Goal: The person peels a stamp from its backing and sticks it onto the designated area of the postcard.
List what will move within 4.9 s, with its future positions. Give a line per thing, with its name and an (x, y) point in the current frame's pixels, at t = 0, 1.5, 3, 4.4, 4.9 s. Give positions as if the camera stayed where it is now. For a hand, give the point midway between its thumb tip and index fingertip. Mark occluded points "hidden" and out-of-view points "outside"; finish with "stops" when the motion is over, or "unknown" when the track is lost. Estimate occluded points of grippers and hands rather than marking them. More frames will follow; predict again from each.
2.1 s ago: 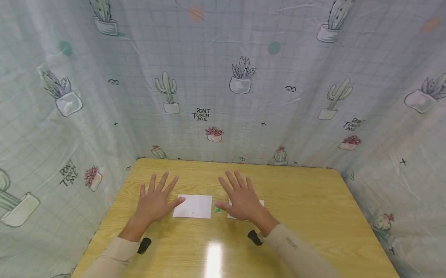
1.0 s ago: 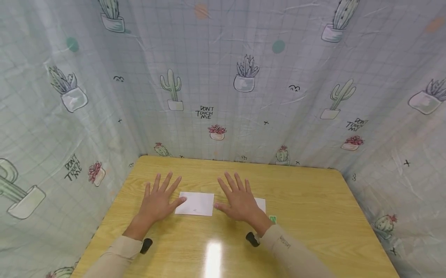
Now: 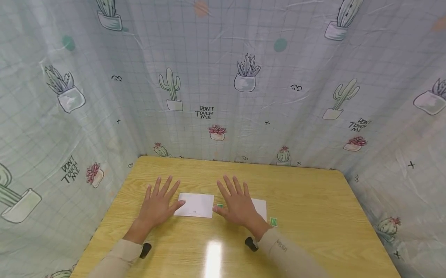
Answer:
left hand: (179, 192) (178, 198) (179, 201) stops

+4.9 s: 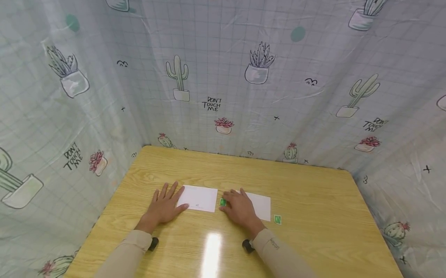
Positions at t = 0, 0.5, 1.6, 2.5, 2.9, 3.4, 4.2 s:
small green postage stamp: (223, 202) (222, 203) hidden hidden hidden (224, 193) (225, 190)
right hand: (219, 202) (218, 204) (220, 203) (223, 202) (222, 198) (222, 195) (223, 192)

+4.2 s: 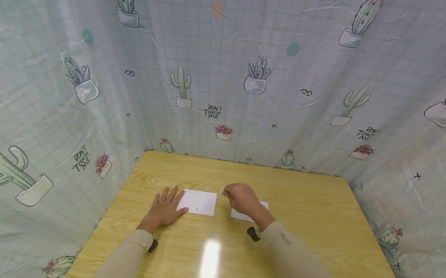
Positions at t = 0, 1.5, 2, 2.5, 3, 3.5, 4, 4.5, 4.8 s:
left hand: (184, 200) (184, 200) (184, 200) (184, 195) (183, 193) (184, 189) (188, 184) (193, 182) (197, 181)
right hand: (222, 195) (223, 190) (223, 189) (224, 190) (223, 189) (221, 188) stops

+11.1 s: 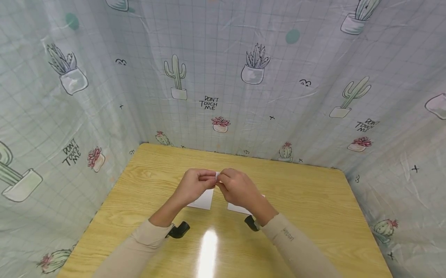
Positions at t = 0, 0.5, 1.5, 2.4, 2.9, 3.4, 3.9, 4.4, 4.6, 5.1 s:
left hand: (214, 178) (214, 177) (215, 177) (214, 175) (213, 175) (213, 176) (213, 177) (211, 176) (211, 175) (208, 170)
right hand: (215, 183) (215, 182) (216, 182) (216, 181) (216, 180) (217, 178) (220, 177) (226, 173) (227, 174) (227, 182)

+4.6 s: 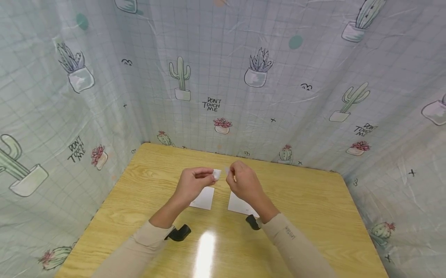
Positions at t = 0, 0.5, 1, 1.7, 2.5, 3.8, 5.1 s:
small green postage stamp: (217, 175) (215, 169) (212, 166) (212, 162) (212, 163) (218, 175) (220, 177)
small white stamp backing paper: (228, 171) (229, 179) (226, 192) (223, 204) (226, 219) stops
left hand: (213, 174) (211, 170) (208, 167) (208, 163) (208, 165) (214, 176) (217, 179)
right hand: (230, 174) (229, 182) (225, 194) (222, 205) (222, 203) (215, 181) (218, 182)

